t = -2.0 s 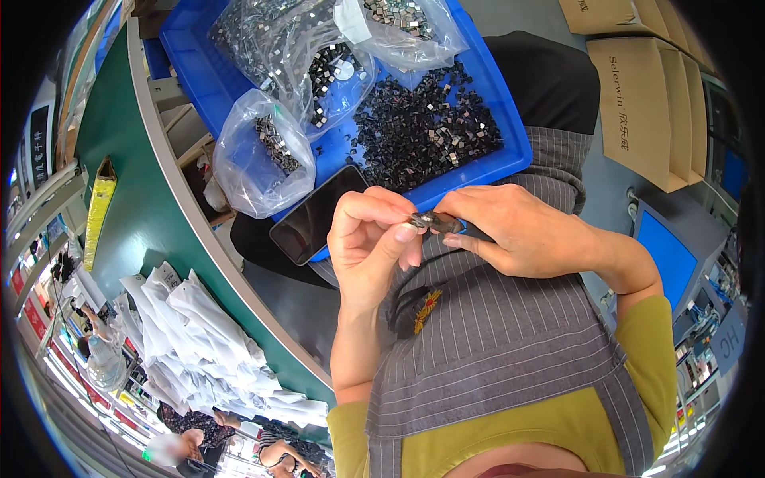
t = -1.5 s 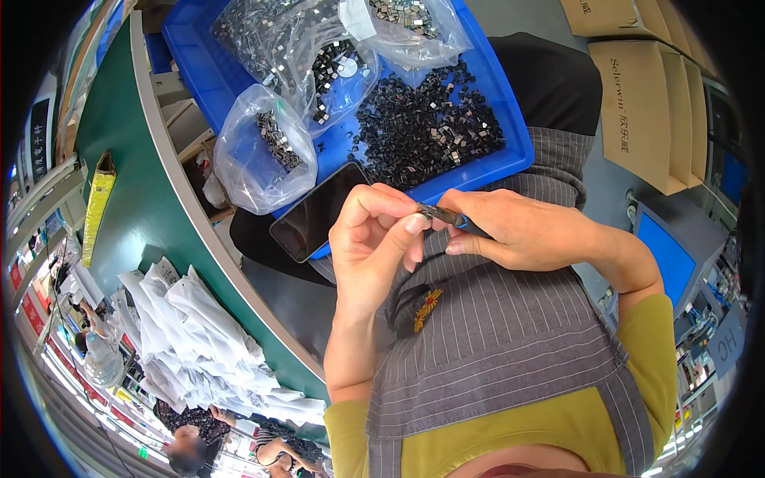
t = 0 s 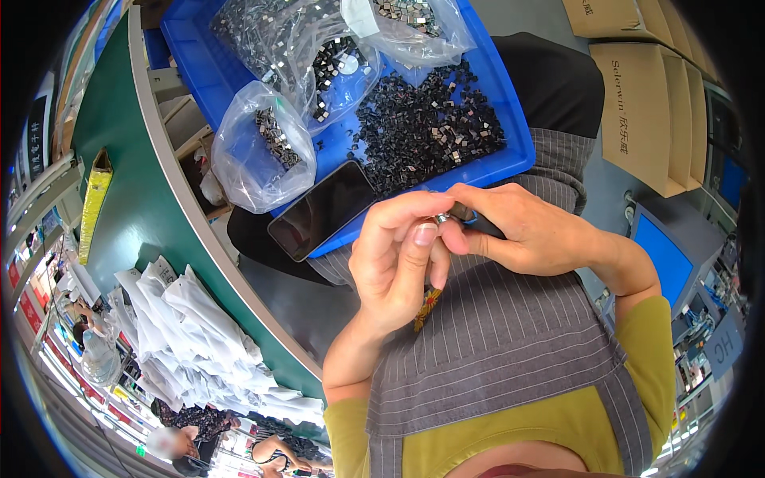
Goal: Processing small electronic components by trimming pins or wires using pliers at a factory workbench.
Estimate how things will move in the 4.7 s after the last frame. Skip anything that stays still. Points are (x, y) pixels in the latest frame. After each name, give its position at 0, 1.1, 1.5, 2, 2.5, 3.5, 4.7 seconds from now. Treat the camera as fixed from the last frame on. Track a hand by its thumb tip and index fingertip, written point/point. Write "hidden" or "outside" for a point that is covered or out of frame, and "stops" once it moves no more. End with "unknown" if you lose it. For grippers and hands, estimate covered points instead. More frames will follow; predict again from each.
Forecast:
black and blue cutting pliers: (467, 215) (467, 214) (463, 213) (465, 217) (464, 211) (473, 158) (469, 199)
small black and silver component: (441, 217) (423, 210) (423, 210) (426, 214) (427, 202) (439, 202) (442, 197)
left hand: (425, 223)/(430, 187) (420, 215)/(412, 177) (420, 217)/(402, 180) (426, 218)/(405, 173) (435, 200)/(413, 157) (431, 196)/(424, 182) (437, 200)/(430, 196)
right hand: (457, 245)/(445, 217) (461, 231)/(455, 208) (461, 231)/(453, 207) (461, 239)/(455, 216) (462, 239)/(454, 213) (461, 195)/(455, 186) (457, 221)/(451, 190)

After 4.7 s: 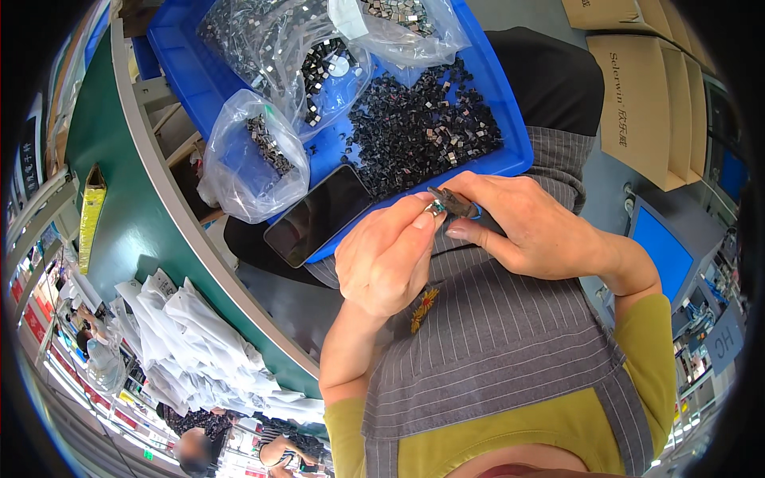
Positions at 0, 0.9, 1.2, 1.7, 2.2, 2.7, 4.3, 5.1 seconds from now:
black and blue cutting pliers: (465, 207) (466, 146) (471, 112) (467, 126) (469, 143) (461, 160) (459, 212) (466, 229)
small black and silver component: hidden hidden hidden hidden hidden (406, 148) (428, 216) (429, 227)
left hand: (432, 209)/(423, 209) (366, 67)/(361, 47) (328, 79)/(325, 69) (328, 73)/(323, 72) (349, 59)/(337, 56) (392, 150)/(391, 139) (420, 219)/(429, 185) (429, 225)/(414, 173)
right hand: (453, 230)/(446, 198) (457, 161)/(456, 130) (461, 137)/(460, 98) (467, 135)/(462, 112) (451, 144)/(448, 138) (451, 173)/(448, 149) (442, 228)/(450, 205) (454, 251)/(454, 229)

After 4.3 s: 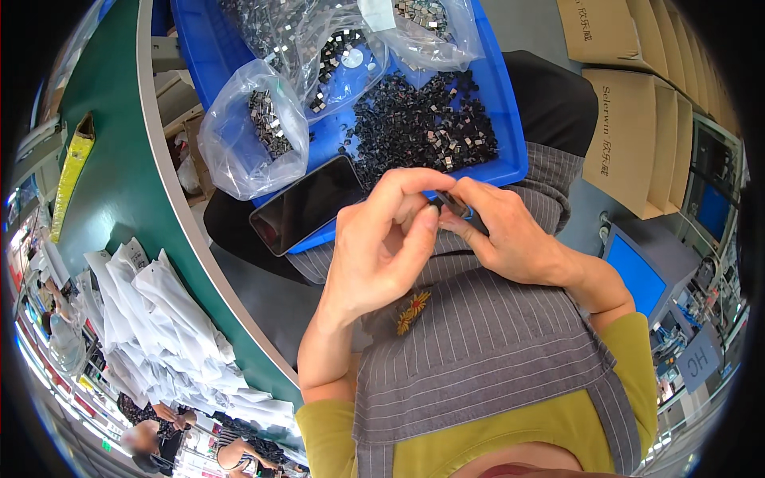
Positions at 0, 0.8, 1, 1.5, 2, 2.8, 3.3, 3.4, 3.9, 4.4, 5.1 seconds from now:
black and blue cutting pliers: (460, 208) (468, 224) (471, 223) (473, 215) (478, 207) (472, 203) (475, 207) (475, 206) (479, 224) (480, 216) (474, 202)
small black and silver component: (435, 204) (440, 212) (441, 211) (439, 204) (451, 204) (443, 202) (446, 204) (444, 203) (450, 212) (447, 201) (446, 198)
left hand: (427, 207)/(439, 174) (440, 210)/(430, 158) (433, 212)/(438, 164) (434, 209)/(439, 189) (441, 204)/(440, 177) (434, 212)/(445, 172) (441, 214)/(438, 173) (443, 213)/(439, 173) (442, 216)/(443, 156) (443, 200)/(445, 156) (432, 202)/(432, 181)
right hand: (442, 222)/(451, 201) (456, 243)/(456, 223) (460, 242)/(455, 218) (464, 237)/(463, 215) (464, 223)/(465, 204) (472, 221)/(465, 195) (486, 212)/(475, 187) (485, 215)/(476, 191) (473, 246)/(449, 213) (466, 240)/(458, 217) (468, 213)/(449, 187)

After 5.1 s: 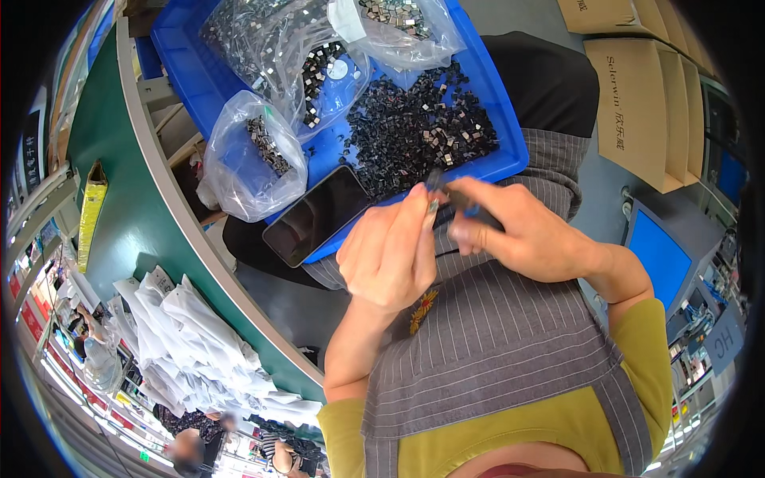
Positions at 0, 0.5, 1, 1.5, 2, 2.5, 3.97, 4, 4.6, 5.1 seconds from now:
black and blue cutting pliers: (465, 204) (479, 201) (489, 184) (483, 156) (462, 166) (465, 176) (452, 203) (452, 203) (457, 197) (458, 205)
small black and silver component: (433, 206) (446, 193) (452, 198) hidden hidden hidden hidden hidden hidden hidden
small black and silver component: hidden hidden hidden hidden hidden hidden (417, 207) (417, 207) (425, 192) (426, 197)
left hand: (422, 209)/(415, 191) (435, 197)/(431, 191) (438, 201)/(437, 193) (418, 55)/(416, 40) (322, 107)/(306, 100) (332, 105)/(324, 98) (419, 210)/(411, 193) (420, 209)/(412, 193) (420, 199)/(411, 175) (422, 199)/(429, 170)
right hand: (459, 217)/(441, 191) (467, 229)/(449, 213) (475, 204)/(458, 189) (472, 175)/(459, 168) (454, 181)/(444, 173) (455, 193)/(448, 180) (450, 218)/(429, 180) (451, 218)/(429, 180) (454, 208)/(436, 176) (441, 220)/(438, 192)

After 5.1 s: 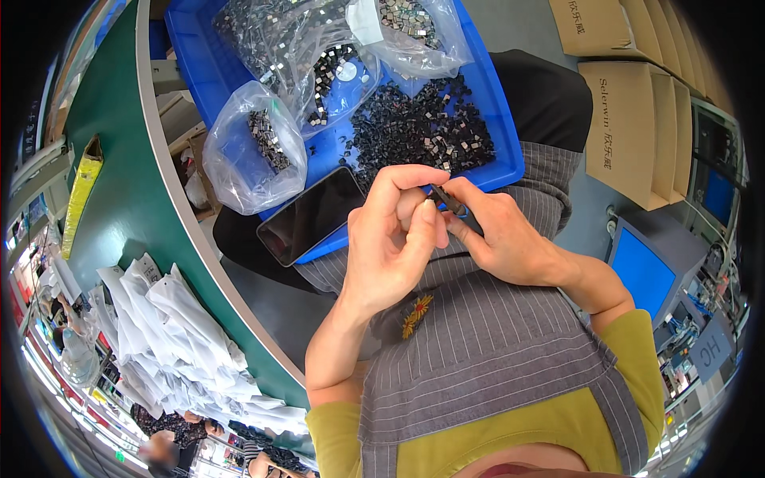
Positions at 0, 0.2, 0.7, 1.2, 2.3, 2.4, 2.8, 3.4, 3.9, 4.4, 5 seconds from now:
black and blue cutting pliers: (459, 209) (459, 212) (451, 223) (452, 223) (458, 220) (461, 229) (461, 226) (460, 228) (467, 223) stops
small black and silver component: (433, 197) (430, 201) (407, 210) (415, 209) (428, 213) (429, 222) (434, 223) (432, 221) (439, 218) (443, 220) (447, 222)
left hand: (429, 198)/(437, 171) (427, 198)/(437, 174) (396, 207)/(393, 196) (406, 209)/(399, 197) (415, 209)/(412, 201) (423, 215)/(418, 209) (423, 218)/(422, 218) (426, 219)/(425, 219) (429, 219)/(430, 210) (427, 205)/(443, 176) (435, 226)/(446, 192)
right hand: (442, 223)/(440, 195) (443, 225)/(440, 201) (438, 241)/(440, 221) (440, 238)/(444, 218) (451, 247)/(446, 223) (454, 251)/(447, 224) (456, 253)/(447, 222) (454, 256)/(452, 226) (453, 252)/(451, 222) (452, 239)/(446, 203) (458, 246)/(440, 215)

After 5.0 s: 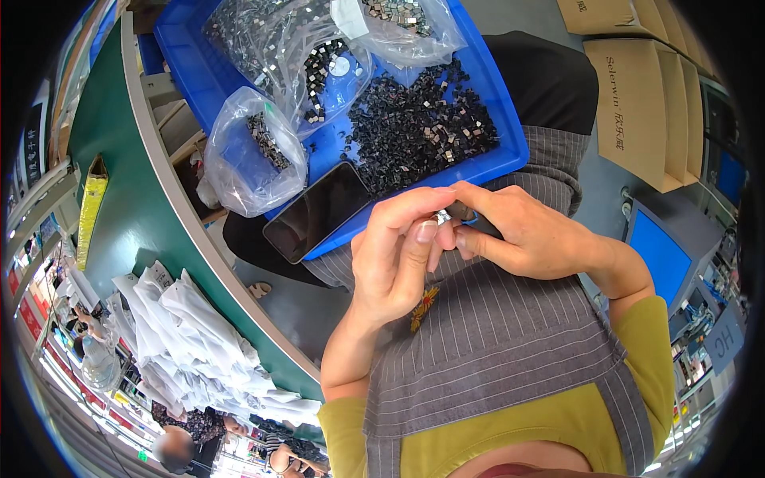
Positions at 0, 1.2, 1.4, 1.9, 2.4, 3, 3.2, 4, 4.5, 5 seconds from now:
black and blue cutting pliers: (464, 213) (467, 220) (467, 220) (472, 225) (468, 219) (477, 211) (481, 197) (456, 129) (450, 131) (449, 127)
small black and silver component: (441, 216) (429, 208) (429, 207) (435, 217) (437, 209) (440, 208) (438, 212) hidden hidden hidden
left hand: (430, 221)/(439, 185) (429, 205)/(419, 156) (427, 205)/(430, 173) (440, 218)/(431, 212) (447, 216)/(427, 211) (449, 215)/(431, 207) (441, 212)/(428, 210) (269, 189)/(253, 183) (322, 112)/(313, 114) (329, 109)/(319, 108)
right hand: (458, 239)/(438, 207) (457, 250)/(453, 224) (454, 247)/(445, 215) (459, 251)/(458, 232) (455, 240)/(450, 227) (462, 241)/(447, 220) (465, 224)/(449, 207) (457, 141)/(449, 111) (450, 144)/(446, 119) (450, 138)/(445, 115)

